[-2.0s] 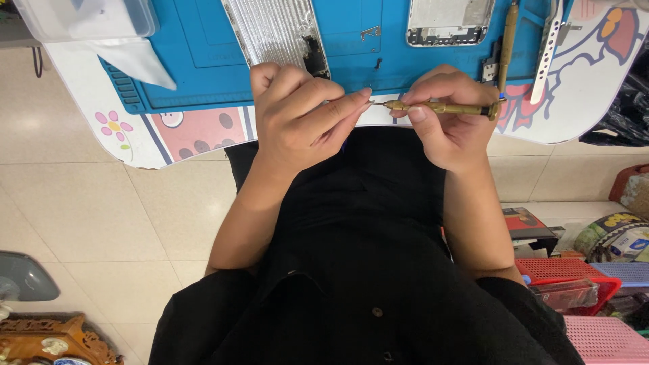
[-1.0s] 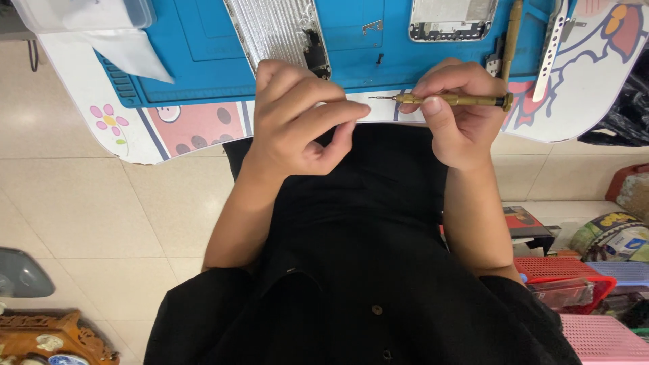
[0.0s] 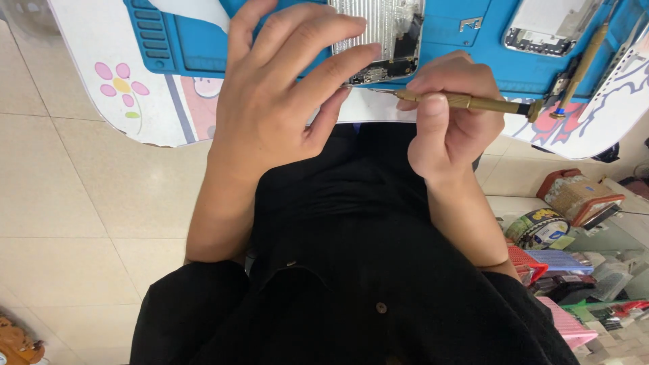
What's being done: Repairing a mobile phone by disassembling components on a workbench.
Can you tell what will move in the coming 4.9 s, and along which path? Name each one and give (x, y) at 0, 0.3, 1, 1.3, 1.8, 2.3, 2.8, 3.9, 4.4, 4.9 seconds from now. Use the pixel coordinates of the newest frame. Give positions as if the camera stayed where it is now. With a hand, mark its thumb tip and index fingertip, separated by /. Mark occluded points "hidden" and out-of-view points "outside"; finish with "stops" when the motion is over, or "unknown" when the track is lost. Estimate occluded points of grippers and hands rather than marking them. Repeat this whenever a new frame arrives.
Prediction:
gold precision screwdriver with black band: (461, 101) (438, 85) (430, 71) (432, 73) (430, 79) (426, 81) (412, 76) hidden hidden hidden
left hand: (334, 95)/(364, 59) (339, 78)/(371, 40) (343, 79)/(364, 47) (343, 84)/(364, 48) (350, 82)/(366, 48) (348, 82)/(364, 51) (353, 82)/(359, 51) (358, 91)/(364, 47) (353, 89)/(364, 45) (360, 91)/(364, 45)
right hand: (431, 94)/(426, 80) (396, 75)/(403, 66) (379, 58)/(392, 57) (381, 61)/(394, 57) (373, 64)/(394, 58) (367, 68)/(388, 59) (350, 67)/(375, 51) (381, 91)/(377, 52) (368, 101)/(400, 66) (392, 96)/(416, 75)

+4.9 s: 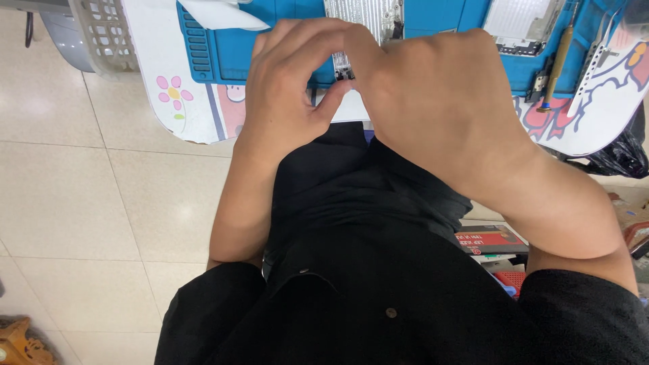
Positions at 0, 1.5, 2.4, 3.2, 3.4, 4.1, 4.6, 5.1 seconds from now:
gold precision screwdriver with black band: hidden hidden (493, 92) (484, 79) (486, 79) (487, 81) (491, 80) (483, 82)
left hand: (350, 85)/(347, 44) (348, 85)/(350, 44) (401, 80)/(405, 70) (405, 84)/(408, 60) (407, 87)/(411, 60) (420, 85)/(425, 84) (418, 90)/(412, 79) (413, 79)/(404, 80)
right hand: (368, 76)/(383, 55) (348, 71)/(372, 50) (481, 88)/(490, 84) (489, 77)/(476, 72) (489, 78)/(478, 73) (501, 78)/(479, 72) (510, 77)/(488, 70) (496, 82)/(477, 73)

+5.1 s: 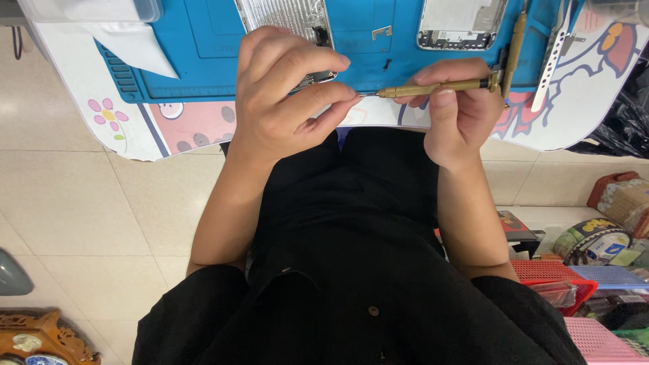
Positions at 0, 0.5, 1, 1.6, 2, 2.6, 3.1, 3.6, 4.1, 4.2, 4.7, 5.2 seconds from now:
gold precision screwdriver with black band: (433, 88) (431, 89) (430, 89) (431, 89) (430, 89) (432, 87) (437, 93) (397, 89) (320, 86) (321, 88) stops
left hand: (353, 92)/(338, 96) (352, 91)/(338, 95) (352, 91)/(339, 96) (353, 95)/(342, 94) (353, 96)/(340, 96) (352, 102)/(347, 89) (248, 75)/(250, 54) (242, 87)/(250, 56) (236, 78)/(243, 48) (238, 75)/(244, 50) (234, 77)/(241, 51) (238, 79)/(246, 54)
right hand: (444, 89)/(429, 77) (440, 91)/(427, 77) (436, 92)/(426, 76) (442, 91)/(428, 76) (437, 91)/(426, 77) (442, 89)/(429, 75) (413, 93)/(438, 77) (373, 90)/(399, 66) (292, 91)/(305, 73) stops

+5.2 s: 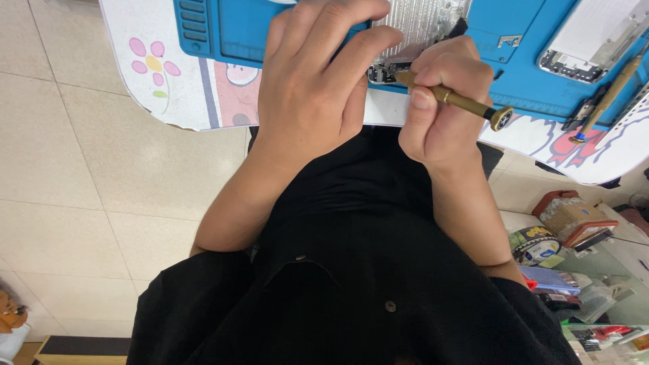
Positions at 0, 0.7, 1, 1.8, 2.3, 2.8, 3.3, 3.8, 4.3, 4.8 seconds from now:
gold precision screwdriver with black band: (447, 96) (432, 100) (408, 89) (419, 89) (419, 98) (414, 98) (439, 119) (560, 117) (543, 111) (552, 116)
left hand: (359, 60)/(390, 35) (366, 65)/(391, 40) (360, 63)/(392, 39) (357, 70)/(396, 38) (360, 63)/(389, 43) (358, 60)/(390, 42) (369, 61)/(397, 49) (377, 55)/(409, 45) (452, 86)/(473, 82) (469, 108)/(488, 89)
right hand: (415, 81)/(430, 73) (389, 84)/(409, 75) (396, 94)/(430, 88) (380, 100)/(435, 36) (401, 97)/(446, 96) (399, 96)/(432, 106) (405, 108)/(433, 118) (558, 111)/(560, 105) (540, 102)/(530, 100) (555, 114)/(543, 104)

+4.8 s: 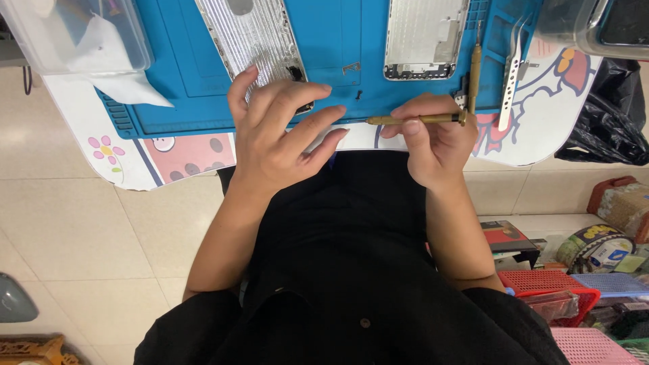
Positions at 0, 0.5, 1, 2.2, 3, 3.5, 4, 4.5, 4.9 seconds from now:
gold precision screwdriver with black band: (414, 120) (408, 128) (403, 131) (404, 132) (402, 132) (401, 132) (403, 132) (427, 128) (391, 124)
left hand: (339, 130)/(336, 113) (347, 139)/(335, 118) (346, 134)/(335, 123) (344, 134)/(333, 127) (344, 136)/(332, 127) (344, 135)/(332, 127) (344, 144)/(334, 123) (307, 139)/(288, 104) (294, 132)/(287, 112)
right hand: (410, 118)/(406, 112) (401, 129)/(397, 121) (392, 130)/(392, 121) (394, 131)/(393, 123) (392, 133)/(391, 125) (390, 132)/(390, 124) (394, 133)/(393, 124) (428, 130)/(423, 119) (384, 129)/(384, 112)

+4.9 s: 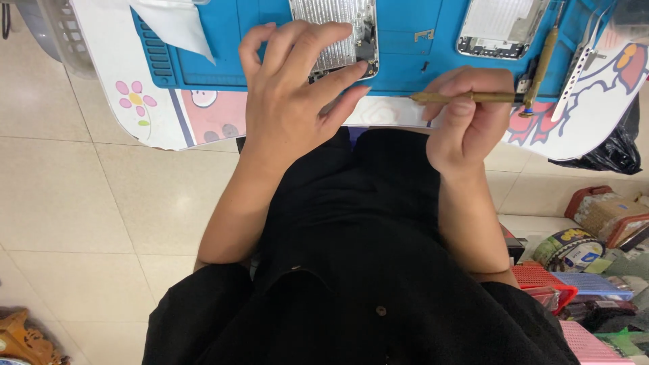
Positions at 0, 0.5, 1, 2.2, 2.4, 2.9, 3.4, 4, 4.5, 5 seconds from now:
gold precision screwdriver with black band: (467, 97) (437, 68) (422, 78) (394, 83) (399, 67) (383, 79) stops
right hand: (462, 101)/(457, 85) (419, 71)/(418, 53) (397, 74)/(405, 64) (363, 76)/(369, 62) (381, 74)/(405, 34) (353, 95)/(404, 62) (355, 84)/(424, 88) (368, 72)/(427, 89) (374, 79)/(415, 81) (377, 79)/(410, 86)

